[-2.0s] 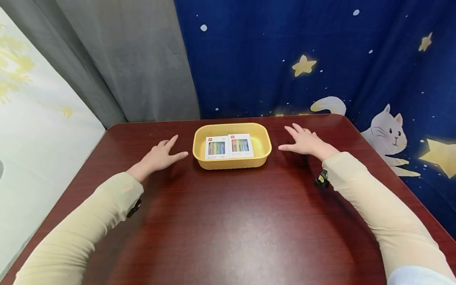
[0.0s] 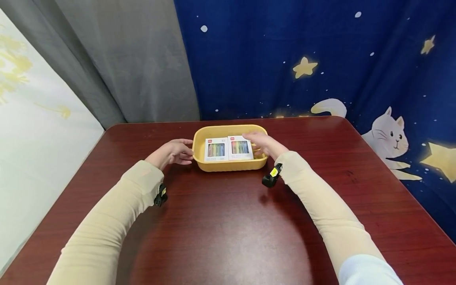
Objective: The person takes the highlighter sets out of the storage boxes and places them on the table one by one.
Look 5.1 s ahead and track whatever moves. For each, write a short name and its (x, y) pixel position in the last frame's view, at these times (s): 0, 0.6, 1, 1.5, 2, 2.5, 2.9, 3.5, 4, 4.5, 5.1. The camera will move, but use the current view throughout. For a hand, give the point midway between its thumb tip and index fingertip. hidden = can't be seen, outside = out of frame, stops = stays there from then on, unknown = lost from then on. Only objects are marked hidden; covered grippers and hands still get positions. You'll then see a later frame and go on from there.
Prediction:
white highlighter box: (240, 148) (240, 148) (239, 148) (238, 148) (237, 147) (237, 146) (237, 144) (238, 137) (234, 141) (220, 160) (207, 182)
right hand: (241, 135) (241, 138) (244, 137) (243, 138) (241, 142) (239, 145) (240, 140) (242, 131) (239, 136) (225, 153) (211, 174)

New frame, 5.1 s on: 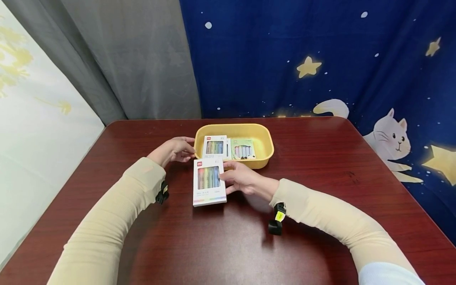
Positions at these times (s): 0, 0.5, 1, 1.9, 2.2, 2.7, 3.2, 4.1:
white highlighter box: (209, 181) (199, 193) (195, 199) (192, 202) stops
right hand: (213, 173) (205, 186) (202, 192) (202, 195) (201, 197) (202, 197) (205, 193) (205, 186)

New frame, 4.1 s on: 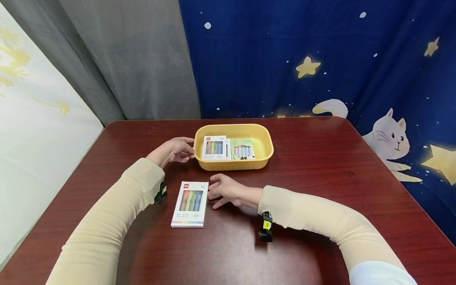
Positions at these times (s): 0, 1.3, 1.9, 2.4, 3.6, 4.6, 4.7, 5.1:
right hand: (205, 187) (206, 148) (215, 130) (221, 131) (220, 140) stops

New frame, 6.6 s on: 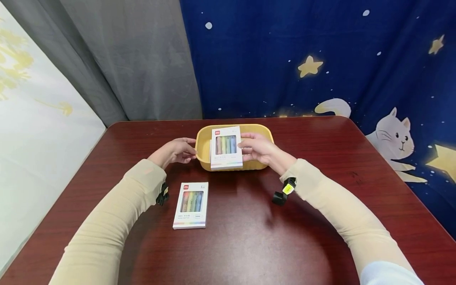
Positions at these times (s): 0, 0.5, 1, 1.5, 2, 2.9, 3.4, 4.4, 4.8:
white highlighter box: (227, 147) (230, 167) (229, 191) (227, 198) (226, 202) (222, 203) stops
right hand: (234, 141) (238, 159) (235, 182) (234, 190) (233, 193) (230, 194) (230, 194) (233, 197) (233, 196)

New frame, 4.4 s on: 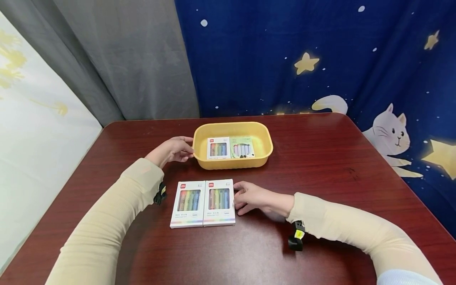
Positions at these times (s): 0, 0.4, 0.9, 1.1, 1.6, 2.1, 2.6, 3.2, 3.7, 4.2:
right hand: (230, 195) (231, 195) (231, 176) (232, 160) (235, 135) (243, 124) (245, 126) (243, 131) (243, 138) (243, 137)

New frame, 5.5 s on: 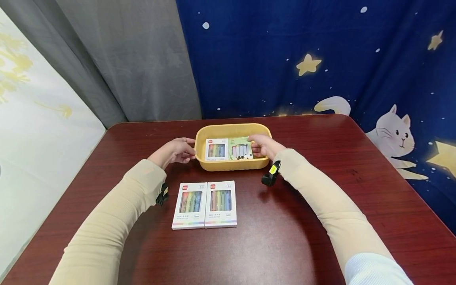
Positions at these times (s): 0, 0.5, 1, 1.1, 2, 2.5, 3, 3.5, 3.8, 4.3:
green panda highlighter box: (240, 149) (240, 148) (240, 147) (240, 147) (246, 139) (254, 140) (259, 151) (260, 166) (261, 177) (258, 192)

